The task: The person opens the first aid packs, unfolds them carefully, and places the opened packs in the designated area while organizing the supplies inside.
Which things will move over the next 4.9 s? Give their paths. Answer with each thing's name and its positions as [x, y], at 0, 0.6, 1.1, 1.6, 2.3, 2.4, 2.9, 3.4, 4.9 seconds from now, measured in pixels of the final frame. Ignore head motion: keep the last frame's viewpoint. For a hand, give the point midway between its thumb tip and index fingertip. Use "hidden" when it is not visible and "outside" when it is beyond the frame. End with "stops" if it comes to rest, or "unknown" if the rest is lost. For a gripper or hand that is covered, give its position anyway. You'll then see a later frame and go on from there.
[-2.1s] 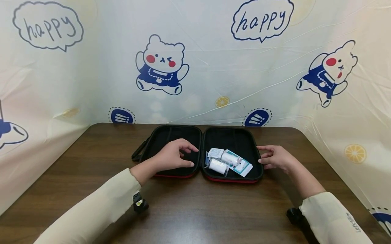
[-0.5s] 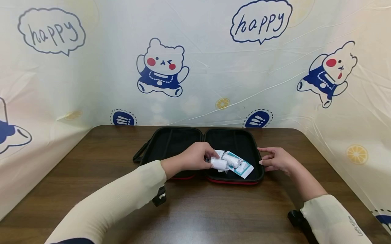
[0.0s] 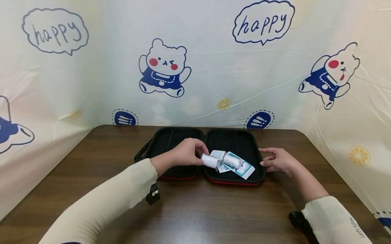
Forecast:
white gauze roll in clear wrapper: [210, 161] [196, 156] [183, 146] [168, 142] [158, 144] [159, 144] [163, 144] [158, 145] [175, 158]
left hand: [200, 160] [185, 153] [172, 144] [157, 138] [148, 138] [148, 139] [152, 140] [147, 141] [161, 155]

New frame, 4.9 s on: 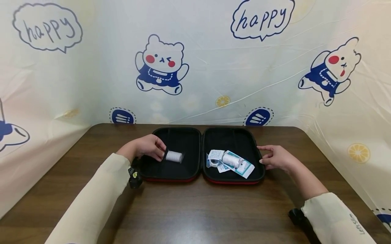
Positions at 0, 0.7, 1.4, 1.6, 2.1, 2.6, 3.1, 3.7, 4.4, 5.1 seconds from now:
white gauze roll in clear wrapper: [173, 157] [174, 144] [174, 138] stops
small white square packet: [216, 155] [216, 155] [216, 155] [216, 155] [216, 155] [216, 155] [216, 155] [216, 155] [215, 155] [205, 150]
left hand: [159, 154] [160, 144] [160, 137] [160, 136] [162, 133] [175, 133] [196, 144] [213, 153] [213, 154] [202, 145]

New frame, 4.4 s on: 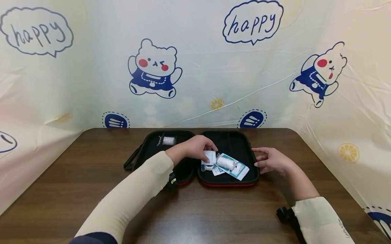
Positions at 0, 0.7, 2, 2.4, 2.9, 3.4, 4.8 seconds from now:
small white square packet: [210, 157] [199, 153] [155, 144] [151, 148] [152, 150] [160, 152] [168, 153]
left hand: [208, 156] [196, 148] [149, 140] [144, 144] [145, 147] [152, 148] [155, 150]

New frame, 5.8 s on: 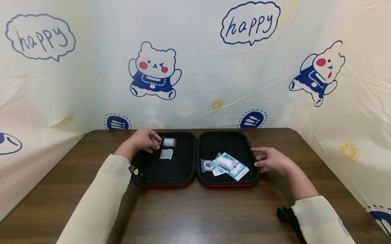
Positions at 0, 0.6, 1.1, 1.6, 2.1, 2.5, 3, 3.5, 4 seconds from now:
tape roll in clear bag: [208, 165] [208, 165] [208, 165] [208, 165] [207, 164] [204, 163] [197, 158] [182, 154] [167, 153]
left hand: [154, 145] [171, 145] [185, 150] [198, 161] [201, 166] [198, 162] [190, 158] [175, 154] [158, 152]

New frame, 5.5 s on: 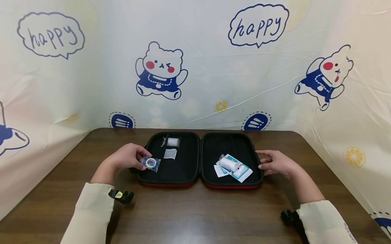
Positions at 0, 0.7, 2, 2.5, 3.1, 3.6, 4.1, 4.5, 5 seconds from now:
tape roll in clear bag: [151, 163] [163, 168] [166, 173] [166, 171] [166, 168] stops
left hand: [142, 164] [151, 168] [153, 161] [152, 165] [149, 160] [132, 158] [138, 157] stops
right hand: [252, 161] [252, 160] [252, 160] [252, 160] [252, 160] [252, 158] [239, 153] [227, 157] [223, 165]

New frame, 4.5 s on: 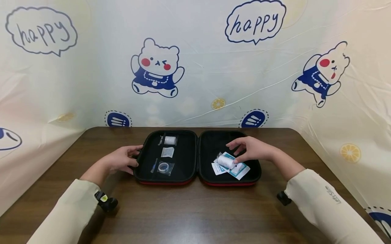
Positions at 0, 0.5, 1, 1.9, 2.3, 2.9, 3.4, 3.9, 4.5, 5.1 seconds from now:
white gauze roll in clear wrapper: [225, 162] [225, 162] [232, 154] [239, 133] [242, 133] [242, 136] [238, 139] stops
right hand: [225, 155] [220, 163] [229, 155] [237, 135] [239, 133] [239, 136] [236, 139] stops

